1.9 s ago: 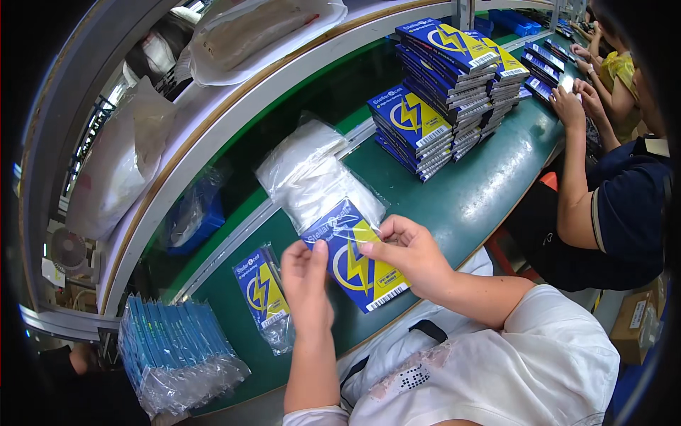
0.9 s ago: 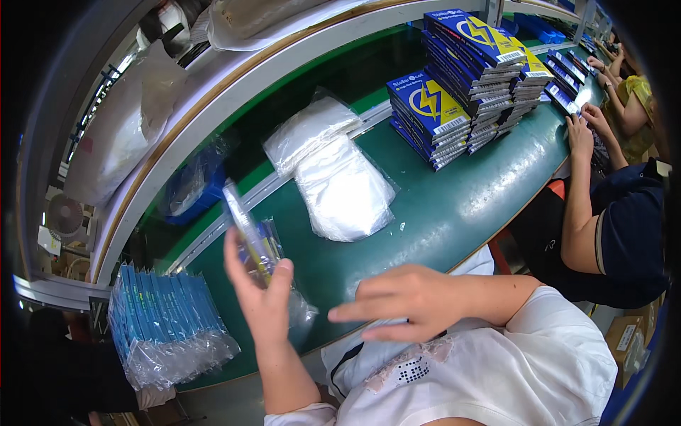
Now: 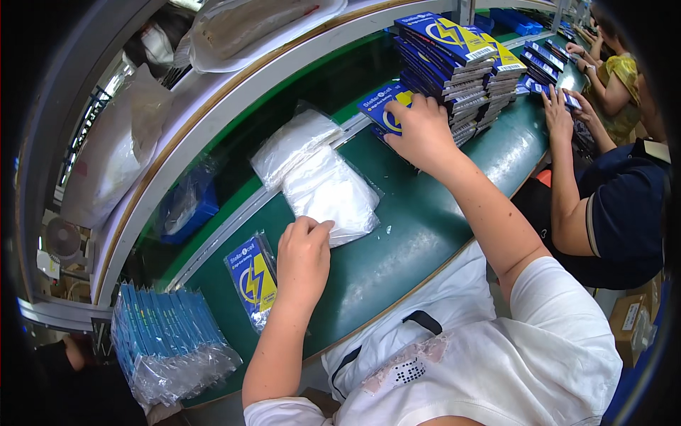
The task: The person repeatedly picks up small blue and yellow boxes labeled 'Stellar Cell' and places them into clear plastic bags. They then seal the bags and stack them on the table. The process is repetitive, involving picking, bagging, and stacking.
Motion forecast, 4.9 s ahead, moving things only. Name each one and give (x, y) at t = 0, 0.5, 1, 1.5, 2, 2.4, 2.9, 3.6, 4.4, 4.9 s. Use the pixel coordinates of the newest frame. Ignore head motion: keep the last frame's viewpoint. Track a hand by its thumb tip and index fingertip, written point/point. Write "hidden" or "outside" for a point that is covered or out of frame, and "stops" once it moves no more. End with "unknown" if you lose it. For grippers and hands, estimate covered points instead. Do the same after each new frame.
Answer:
blue and yellow Stellar Cell box: (398, 115) (401, 209) (370, 251) (363, 248) (361, 235) (327, 246) (367, 247) (256, 271) (248, 284) (248, 284)
blue and yellow Stellar Cell box: hidden (407, 113) (407, 113) (407, 113) (407, 113) (407, 113) (407, 113) (401, 121) (380, 275) (380, 272)
clear plastic bag: (330, 197) (327, 199) (328, 195) (329, 194) (336, 199) (307, 230) (364, 255) (264, 281) (252, 292) (252, 292)
left hand: (328, 240)/(329, 225) (321, 229)/(318, 223) (309, 238)/(311, 232) (311, 234)/(309, 223) (330, 252)/(321, 240) (302, 246)/(306, 229) (325, 260)/(362, 246) (285, 271)/(246, 252) (324, 252)/(326, 229) (318, 228)/(316, 220)
right hand: (391, 141)/(394, 113) (400, 177)/(371, 209) (367, 228)/(352, 217) (362, 225)/(352, 213) (369, 215)/(371, 220) (364, 290)/(350, 215) (351, 338)/(336, 337) (390, 145)/(395, 109) (381, 252)/(355, 246) (381, 250)/(353, 237)

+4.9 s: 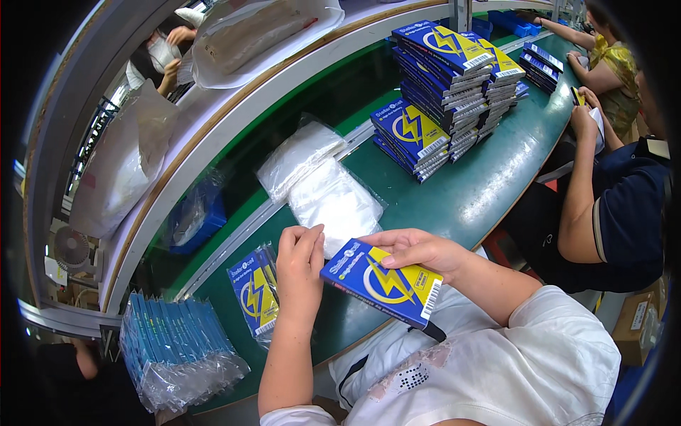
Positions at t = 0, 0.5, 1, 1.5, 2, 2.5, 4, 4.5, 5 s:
blue and yellow Stellar Cell box: (383, 281) (380, 263) (367, 274) (374, 272) (364, 252) (331, 250) (249, 294) stops
blue and yellow Stellar Cell box: (410, 128) (410, 128) (410, 128) (410, 128) (410, 128) (410, 128) (397, 143) (427, 186) (361, 266)
clear plastic bag: (334, 206) (332, 206) (333, 206) (333, 207) (338, 213) (309, 234) (255, 305) stops
left hand: (322, 239)/(320, 232) (316, 239)/(316, 233) (323, 252)/(323, 234) (315, 240)/(312, 231) (337, 257)/(335, 246) (316, 255)/(314, 234) (336, 270)/(331, 250) (324, 244)/(324, 229) (317, 246)/(317, 237)
right hand: (383, 260)/(357, 247) (377, 245)/(354, 231) (364, 254)/(339, 243) (372, 255)/(348, 244) (366, 238)/(364, 219) (374, 293)/(354, 214) (388, 167)/(392, 126) (409, 198)/(419, 153) (358, 244)/(339, 230)

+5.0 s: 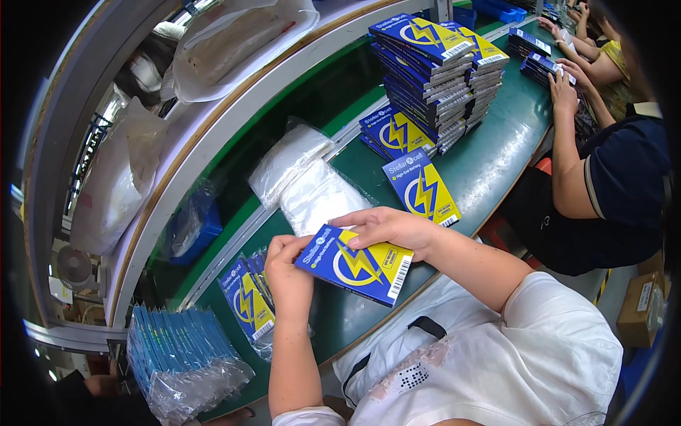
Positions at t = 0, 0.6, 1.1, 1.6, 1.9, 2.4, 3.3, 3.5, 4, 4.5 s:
blue and yellow Stellar Cell box: (355, 264) (343, 250) (332, 189) (224, 283) (240, 290) (244, 296) stops
blue and yellow Stellar Cell box: (422, 192) (422, 192) (422, 192) (422, 192) (420, 187) (387, 145) (370, 274) (366, 257) (353, 237) (311, 249)
clear plastic bag: (323, 208) (316, 220) (342, 205) (232, 293) (249, 302) stops
clear plastic bag: hidden hidden hidden hidden hidden (327, 209) (326, 205) (324, 205) (327, 207) (273, 215)
left hand: (312, 246)/(311, 237) (306, 247)/(302, 233) (361, 276)/(380, 246) (247, 297)/(218, 273) (264, 298)/(225, 284) (287, 273)/(254, 251) (317, 245)/(317, 236) (308, 240)/(304, 236) (327, 248)/(323, 247) (311, 239)/(311, 219)
right hand: (351, 242)/(333, 229) (351, 238)/(355, 242) (389, 235)/(365, 230) (389, 234)/(385, 197) (412, 211)/(429, 160) (389, 166)/(391, 120) (364, 252)/(341, 241) (362, 238)/(342, 226) (355, 224)/(357, 216) (371, 272)/(349, 198)

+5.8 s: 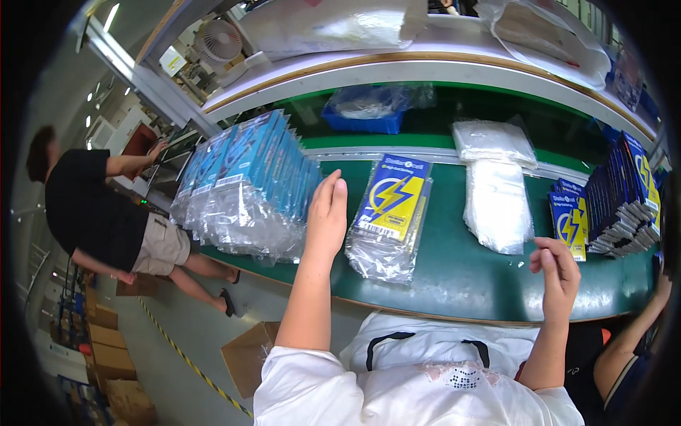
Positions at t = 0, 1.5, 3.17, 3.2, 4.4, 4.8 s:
blue and yellow Stellar Cell box: (569, 226) (569, 226) (494, 267) (495, 270) (550, 281) (392, 172)
bunch of bagged light blue boxes: (247, 190) (230, 188) (287, 191) stops
clear plastic bag: hidden hidden (501, 201) (499, 201) (527, 279) (386, 181)
left hand: (343, 182)/(335, 172) (309, 200)/(304, 185) (474, 224)/(479, 214) (473, 224)/(476, 213) (499, 250)/(516, 264) (408, 215)/(401, 161)
right hand: (545, 252)/(537, 243) (549, 239)/(542, 231) (515, 259)/(499, 235) (517, 260)/(503, 235) (525, 283)/(524, 272) (558, 212)/(576, 190)

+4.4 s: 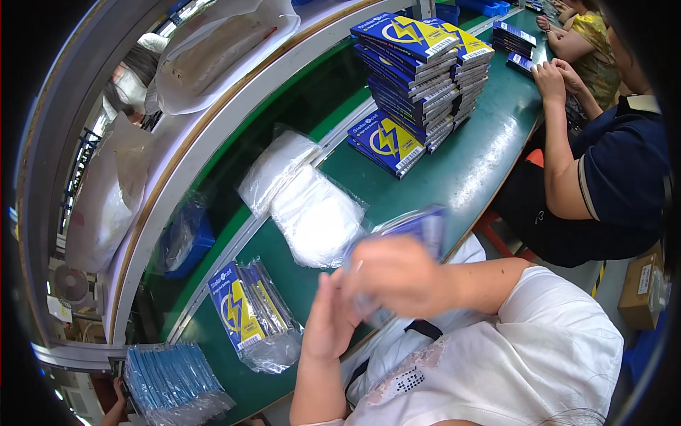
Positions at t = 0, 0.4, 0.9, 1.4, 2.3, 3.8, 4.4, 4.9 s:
blue and yellow Stellar Cell box: (399, 243) (211, 306) (223, 308) (229, 313) (229, 313) (229, 313) hidden hidden
blue and yellow Stellar Cell box: (386, 142) (386, 142) (379, 154) (406, 191) (388, 282) (379, 269) (222, 309) (223, 312)
clear plastic bag: (385, 256) (216, 314) (230, 318) (236, 322) (236, 322) (236, 322) hidden hidden
clear plastic bag: hidden hidden (322, 218) (317, 215) (318, 222) (376, 279) (230, 319) (232, 325)
left hand: (326, 277)/(361, 258) (239, 332)/(201, 303) (238, 311)/(206, 296) (326, 261)/(328, 242) (327, 263)/(326, 257) (333, 284)/(353, 255) (250, 317)/(221, 298) (169, 296)/(200, 300)
right hand: (362, 287)/(344, 289) (360, 169)/(357, 133) (377, 185)/(378, 139) (395, 218)/(408, 153) (384, 266)/(363, 250) (367, 364)/(347, 362) (377, 218)/(369, 210) (306, 291)/(309, 247)

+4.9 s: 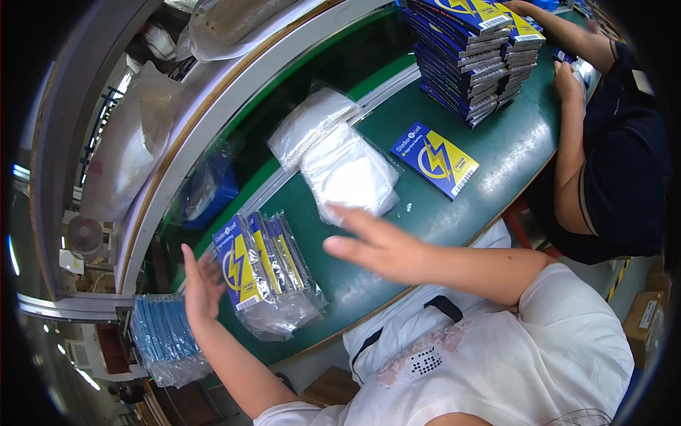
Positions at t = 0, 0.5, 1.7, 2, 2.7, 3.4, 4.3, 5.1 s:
blue and yellow Stellar Cell box: (434, 160) (434, 160) (434, 160) (434, 160) (434, 160) (392, 224) (371, 203) (460, 207)
clear plastic bag: hidden hidden hidden hidden (345, 177) (348, 166) (349, 167) (437, 216)
left hand: (184, 246)/(216, 252) (216, 246)/(240, 237) (208, 302)/(244, 289) (211, 268)/(240, 253) (352, 252)/(349, 237) (334, 208)/(335, 192) (340, 219)/(334, 204) (339, 221)/(383, 213)
right hand: (330, 249)/(337, 205) (235, 226)/(270, 222) (250, 189)/(265, 208) (238, 244)/(276, 233) (392, 171)/(408, 123) (397, 198)/(377, 191) (375, 193)/(383, 193) (377, 233)/(356, 224)

